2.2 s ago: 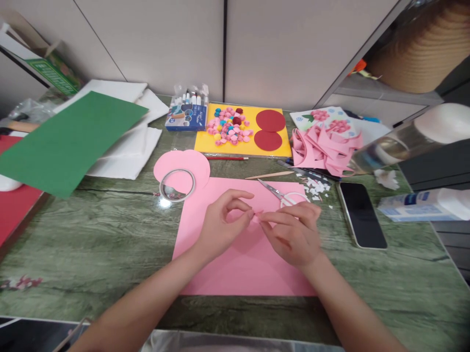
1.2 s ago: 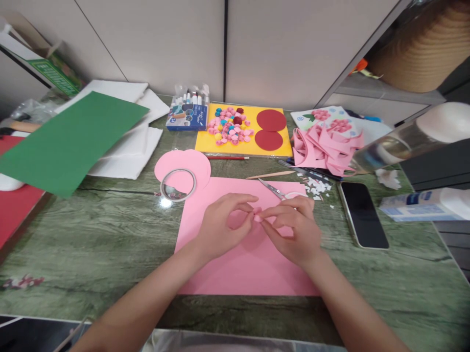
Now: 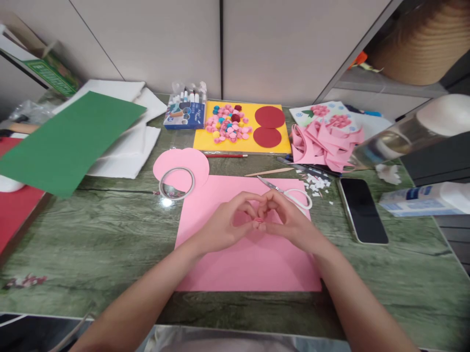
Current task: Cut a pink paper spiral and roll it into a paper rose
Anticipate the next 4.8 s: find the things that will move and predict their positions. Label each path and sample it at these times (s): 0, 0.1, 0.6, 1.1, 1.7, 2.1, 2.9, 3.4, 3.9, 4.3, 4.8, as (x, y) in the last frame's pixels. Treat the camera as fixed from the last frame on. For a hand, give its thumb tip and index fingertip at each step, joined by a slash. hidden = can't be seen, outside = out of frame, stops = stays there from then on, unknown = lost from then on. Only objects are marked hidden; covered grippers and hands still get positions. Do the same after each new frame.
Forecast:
small rolled pink paper rose: (258, 220) (257, 221) (251, 211) (249, 208) (248, 204) (251, 204) (249, 206) (248, 206) (247, 204) (245, 203) (242, 202)
pointed wooden stick: (269, 172) (269, 172) (269, 172) (269, 172) (269, 172) (271, 179) (276, 175) (286, 174) (308, 198) (278, 208) (275, 208)
left hand: (260, 223)/(264, 204) (259, 221)/(264, 203) (251, 210)/(252, 194) (248, 210)/(254, 193) (248, 202)/(243, 193) (251, 204)/(249, 198) (252, 207)/(249, 200) (251, 206)/(248, 200) (249, 205)/(247, 199) (249, 205)/(244, 198) (247, 203)/(240, 192)
right hand: (257, 225)/(262, 212) (255, 221)/(261, 210) (256, 208)/(258, 199) (254, 209)/(254, 196) (272, 190)/(268, 182) (278, 185)/(274, 174) (278, 185)/(271, 176) (288, 179)/(283, 175) (277, 194)/(282, 196) (265, 197)/(257, 193) (261, 198)/(256, 193)

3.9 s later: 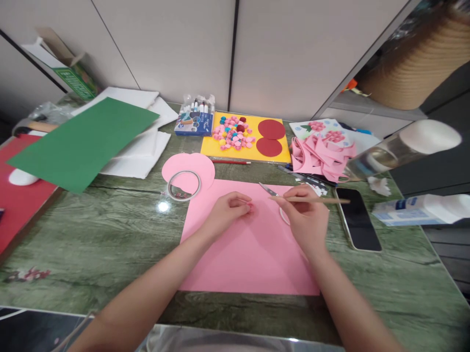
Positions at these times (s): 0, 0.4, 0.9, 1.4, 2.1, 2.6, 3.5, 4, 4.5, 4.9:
pointed wooden stick: (308, 199) (281, 209) (279, 209) (300, 212) (284, 223) (282, 227) (278, 231) (272, 232) (275, 235) (271, 237)
right hand: (280, 197)/(284, 199) (268, 200)/(261, 196) (264, 201)/(260, 196) (279, 202)/(270, 197) (267, 214)/(264, 217) (263, 215)/(260, 217) (261, 216)/(267, 225) (262, 219)/(256, 216) (259, 218)/(265, 225) (257, 220)/(261, 221)

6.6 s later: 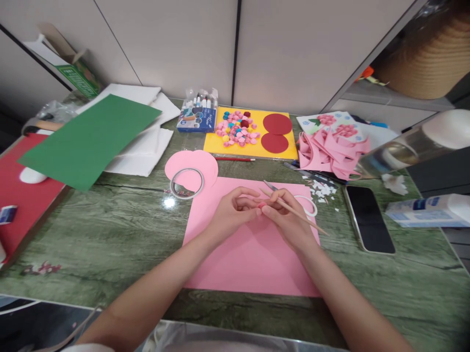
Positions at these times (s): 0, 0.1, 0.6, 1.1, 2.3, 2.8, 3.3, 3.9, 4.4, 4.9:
pointed wooden stick: (295, 212) (294, 212) (290, 206) (290, 207) (290, 209) (289, 210) (288, 213) (289, 210) (286, 214) (285, 213)
right hand: (263, 209)/(274, 204) (264, 209)/(273, 203) (274, 196)/(272, 198) (273, 196)/(270, 200) (271, 197)/(269, 201) (267, 206)/(267, 201) (261, 211)/(263, 205) (268, 202)/(266, 200) (259, 212)/(263, 204) unknown

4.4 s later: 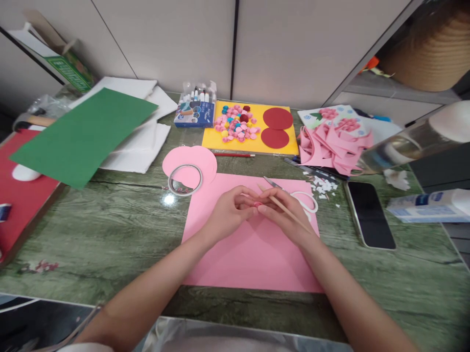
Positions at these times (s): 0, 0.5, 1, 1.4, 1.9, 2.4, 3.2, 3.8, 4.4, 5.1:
left hand: (261, 210)/(256, 200) (263, 207)/(260, 200) (262, 207)/(261, 198) (262, 207)/(256, 196) (261, 205)/(260, 197) (266, 213)/(261, 199) (263, 208)/(265, 197) (261, 206)/(256, 191) (258, 200)/(256, 195) (262, 207)/(255, 194)

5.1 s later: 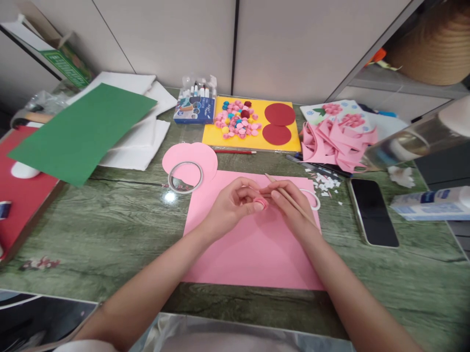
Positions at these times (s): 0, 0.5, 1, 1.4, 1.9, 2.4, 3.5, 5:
pointed wooden stick: (292, 201) (292, 202) (292, 202) (291, 202) (291, 202) (287, 206) (291, 202) (281, 216)
left hand: (264, 205)/(257, 191) (263, 199)/(265, 193) (261, 199)/(260, 194) (262, 201)/(257, 192) (266, 204)/(263, 200) (262, 202)/(262, 195) (260, 198)/(256, 191) (258, 206)/(260, 196)
right hand: (274, 193)/(272, 190) (275, 192)/(271, 190) (273, 193)/(270, 190) (273, 193)/(269, 191) (272, 194)/(268, 192) (263, 204)/(267, 194) (274, 193)/(267, 190) (269, 206)/(262, 203)

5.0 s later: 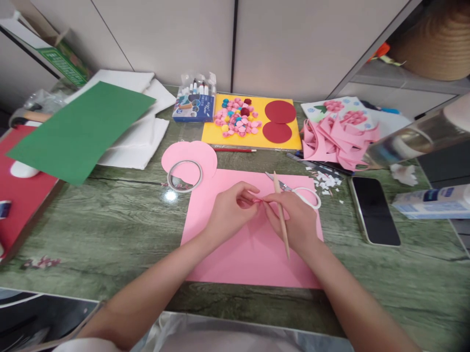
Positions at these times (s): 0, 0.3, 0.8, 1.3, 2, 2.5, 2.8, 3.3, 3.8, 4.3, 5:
small rolled pink paper rose: (258, 200) (258, 201) (259, 203) (258, 198) (260, 199) (260, 200) (258, 199) (259, 199) (259, 200) (258, 197) (246, 184)
pointed wooden stick: (281, 215) (281, 215) (277, 216) (289, 209) (283, 213) (282, 213) (282, 211) (285, 208) (287, 206) stops
left hand: (258, 204)/(259, 195) (257, 205)/(259, 195) (258, 207)/(263, 201) (262, 200)/(256, 196) (262, 202)/(257, 198) (263, 202)/(257, 199) (263, 202)/(257, 199) (261, 200)/(256, 195) (261, 200)/(256, 194) (258, 197)/(252, 191) (247, 187)/(239, 173)
right hand: (269, 205)/(261, 202) (268, 206)/(261, 203) (268, 207)/(260, 205) (274, 203)/(273, 195) (266, 204)/(268, 200) (267, 203)/(267, 199) (264, 204)/(267, 198) (264, 203)/(268, 192) (265, 202)/(270, 193) (268, 198)/(268, 193) (271, 195)/(270, 191)

